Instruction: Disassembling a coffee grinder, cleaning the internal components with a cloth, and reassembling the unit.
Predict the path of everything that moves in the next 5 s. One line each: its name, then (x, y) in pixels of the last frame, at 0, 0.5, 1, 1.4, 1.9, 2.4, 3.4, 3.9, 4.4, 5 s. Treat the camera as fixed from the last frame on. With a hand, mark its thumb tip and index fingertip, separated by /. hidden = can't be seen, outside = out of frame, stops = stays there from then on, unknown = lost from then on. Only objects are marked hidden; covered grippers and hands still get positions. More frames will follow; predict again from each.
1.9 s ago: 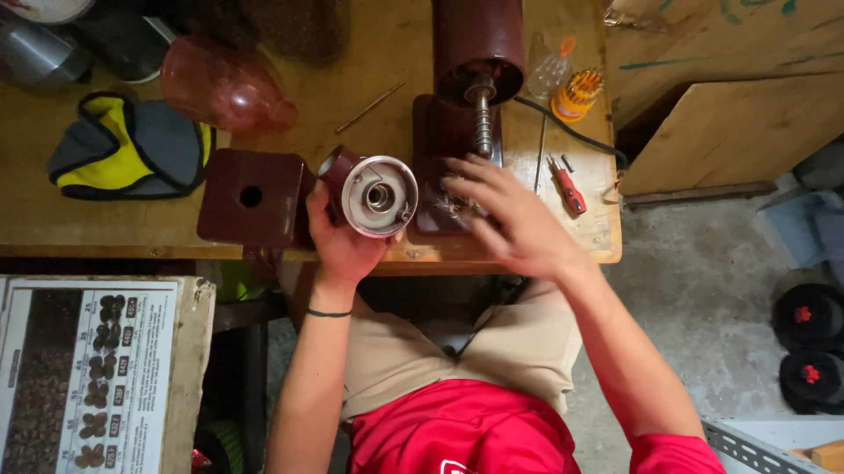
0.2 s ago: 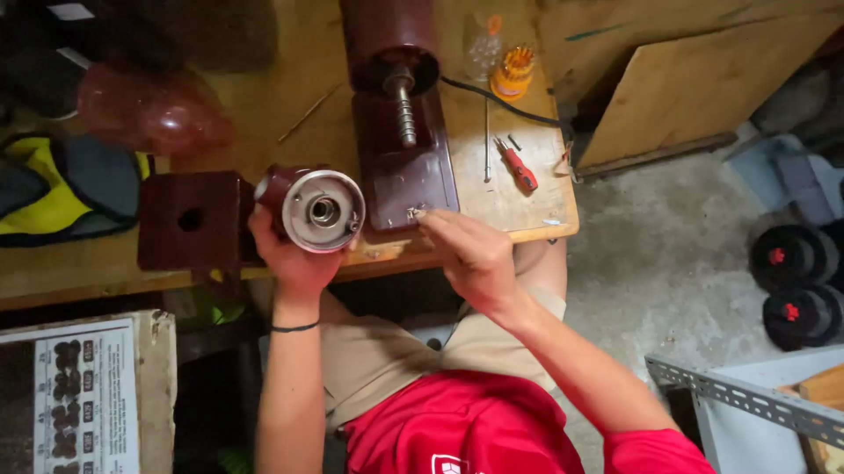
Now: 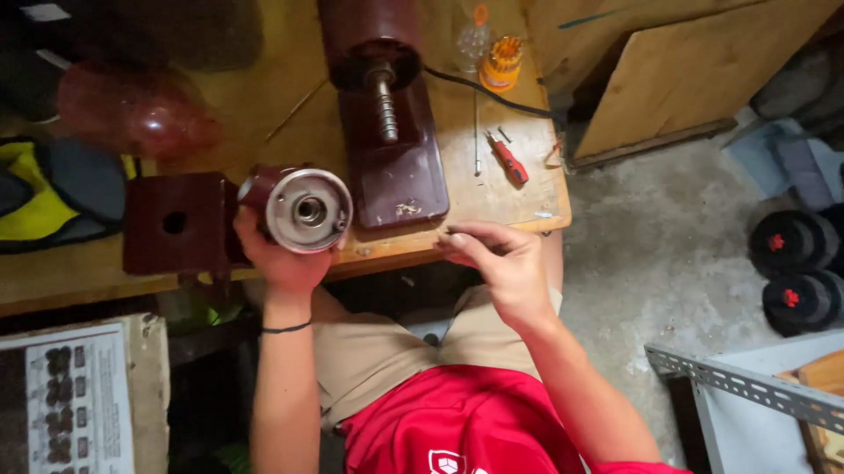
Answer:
maroon grinder head with metal rim and dial: (298, 208) (319, 230) (343, 217) (318, 232) (310, 225) (316, 221) (297, 195) (265, 168) (257, 136) (257, 124)
clump of pale debris: (446, 237) (665, 234) hidden hidden hidden hidden hidden hidden hidden hidden
left hand: (242, 209)/(279, 180) (263, 236)/(298, 190) (330, 257)/(301, 244) (265, 248)/(275, 210) (248, 234)/(269, 195) (267, 227)/(287, 202) (289, 192)/(285, 176) (299, 163)/(228, 161) (307, 140)/(221, 116) (281, 123)/(221, 78)
right hand: (455, 239)/(451, 227) (683, 229)/(671, 218) (704, 218)/(703, 222) (579, 225)/(579, 193) (363, 224)/(358, 182) (388, 239)/(383, 196) (389, 179)/(393, 169) (376, 165)/(392, 172) (418, 181)/(426, 190) (444, 188)/(441, 187)

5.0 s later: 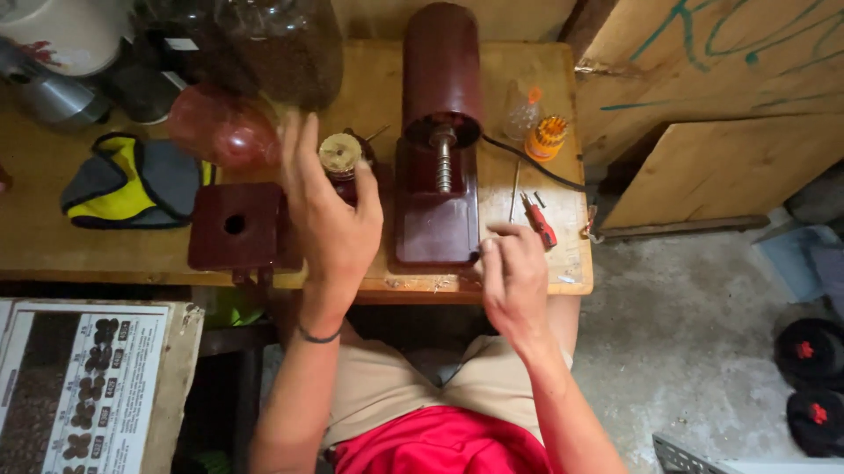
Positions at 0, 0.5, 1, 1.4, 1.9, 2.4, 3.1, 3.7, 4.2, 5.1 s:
maroon grinder motor body with base: (440, 116) (440, 116) (440, 116) (440, 116) (434, 108) (433, 113) (435, 126) (429, 136) (430, 149) (509, 225)
left hand: (363, 166)/(327, 126) (455, 167)/(429, 190) (451, 171)/(427, 194) (478, 176)/(407, 159) (482, 144)/(392, 111) (476, 142)/(384, 112) (477, 160)/(394, 114) (460, 172)/(388, 115) (446, 180)/(394, 106) (500, 278)/(486, 151)
right hand: (486, 242)/(483, 241) (447, 270)/(469, 243) (445, 269)/(467, 247) (447, 271)/(467, 247) (441, 274)/(459, 255) (430, 277)/(446, 260) (469, 280)/(476, 260) (549, 239)/(555, 225) (556, 240)/(564, 230) (588, 262)/(583, 254)

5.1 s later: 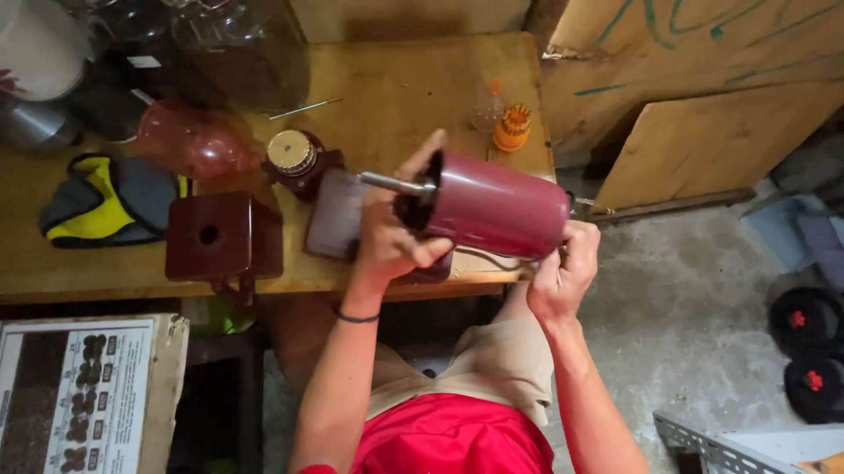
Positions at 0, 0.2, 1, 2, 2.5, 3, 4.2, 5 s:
maroon grinder motor body with base: (472, 211) (479, 206) (440, 181) (437, 186) (438, 184) (438, 188) (444, 188) (442, 180)
long metal bolt: (488, 151) (488, 151) (488, 151) (488, 151) (488, 151) (488, 151) (488, 151) (501, 183)
left hand: (454, 260)/(435, 139) (458, 253)/(453, 133) (399, 169)/(403, 126) (398, 104)/(409, 100) (371, 113)/(413, 109) (370, 112)/(408, 121) (376, 207)/(373, 178) (485, 237)/(486, 204)
right hand: (553, 241)/(548, 233) (520, 240)/(525, 233) (476, 257)/(478, 256) (430, 248)/(512, 196) (430, 240)/(500, 212) (425, 244)/(512, 202) (494, 229)/(489, 215) (490, 223)/(480, 212)

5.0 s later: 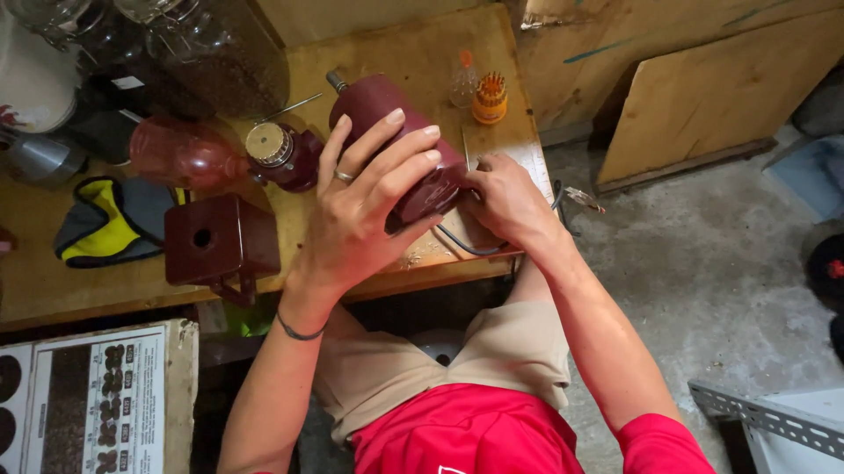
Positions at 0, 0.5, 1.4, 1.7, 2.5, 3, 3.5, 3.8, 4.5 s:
long metal bolt: (466, 147) (509, 179) (481, 225) (456, 210) (448, 206) (453, 206) (430, 178) stops
left hand: (447, 199)/(437, 162) (447, 211)/(427, 175) (447, 202)/(424, 180) (444, 205)/(427, 175) (438, 198)/(416, 178) stops
right hand: (472, 195)/(460, 186) (549, 229)/(549, 227) (528, 283)/(532, 277) (487, 257)/(492, 248) (473, 244)/(483, 243) (474, 242)/(484, 248) (434, 185)/(437, 182) (438, 194)/(449, 182) (453, 187)/(459, 179)

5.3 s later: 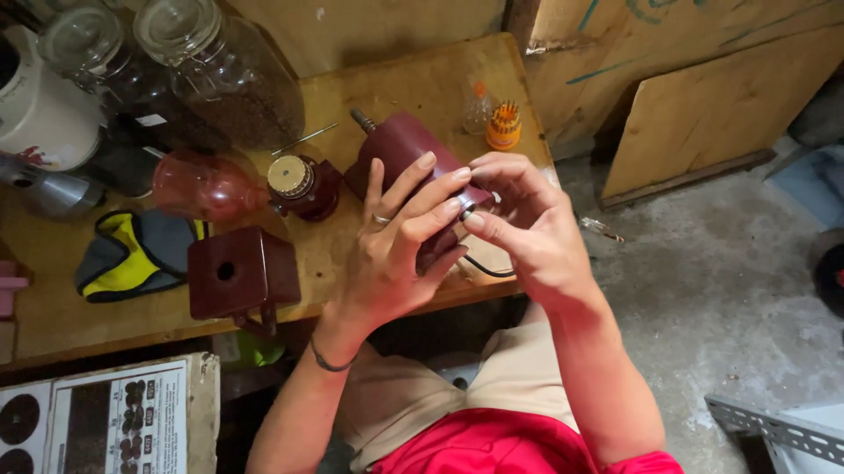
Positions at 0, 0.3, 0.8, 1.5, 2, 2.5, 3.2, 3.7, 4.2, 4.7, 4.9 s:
maroon grinder head with metal rim and dial: (302, 184) (302, 184) (302, 184) (302, 184) (301, 177) (279, 175) (287, 201) (281, 193) (293, 180) (289, 176) (296, 176)
maroon grinder motor body with base: (422, 178) (422, 176) (422, 183) (451, 203) (445, 204) stops
left hand: (469, 240)/(455, 215) (410, 223)/(386, 176) (388, 193)/(372, 174) (394, 249)/(372, 240) (330, 183)/(254, 161) (269, 175)/(220, 173) (199, 198)/(244, 178) (200, 193)/(251, 177) (225, 176)/(269, 181) (216, 176)/(248, 175) (227, 185)/(243, 173)
right hand: (471, 221)/(478, 181) (469, 218)/(480, 185) (429, 245)/(470, 216) (467, 241)/(514, 197) (464, 243)/(511, 197) (465, 242)/(514, 196) (468, 243)/(515, 197) (464, 242)/(513, 198) (466, 240)/(514, 194) (514, 216)/(520, 190) (512, 202)/(515, 191)

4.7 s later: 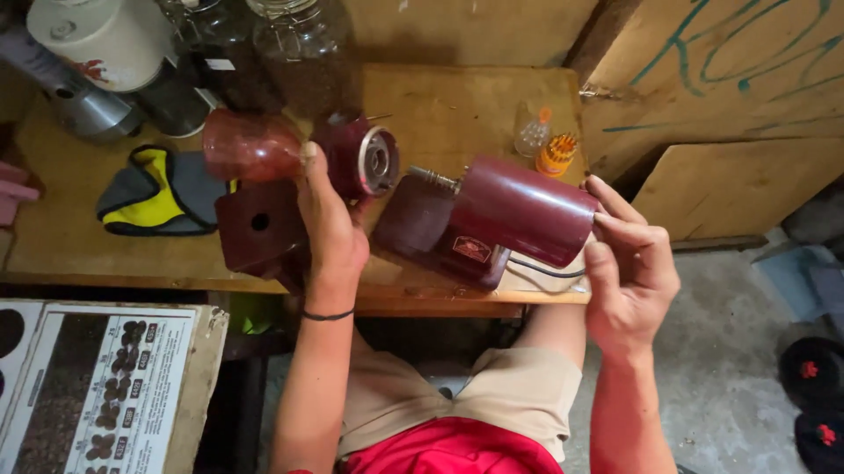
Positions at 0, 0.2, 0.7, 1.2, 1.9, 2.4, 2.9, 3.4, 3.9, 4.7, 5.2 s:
maroon grinder head with metal rim and dial: (356, 155) (361, 158) (376, 162) (391, 159) (404, 164) (405, 163) (409, 163) (410, 165) (403, 164) (406, 164) (399, 158)
long metal bolt: hidden hidden (596, 227) (646, 245) (621, 233) (582, 215) (648, 230) (633, 250) (585, 219) (577, 223) hidden
left hand: (307, 139)/(320, 145) (311, 151)/(315, 142) (334, 154)/(334, 138) (350, 159)/(378, 154) (368, 156)/(371, 145) (370, 155)/(373, 138) (370, 157)/(392, 146) (371, 158)/(393, 144) (369, 153)/(370, 135) (371, 148)/(380, 138) (364, 151)/(354, 147)
right hand: (595, 243)/(602, 221) (593, 230)/(598, 220) (607, 228)/(611, 227) (694, 264)/(714, 273) (664, 247)/(670, 246) (589, 222)/(591, 212) (696, 266)/(708, 269) (689, 286)/(702, 291) (600, 232)/(604, 223) (600, 210)/(598, 203) (541, 254)/(615, 186)

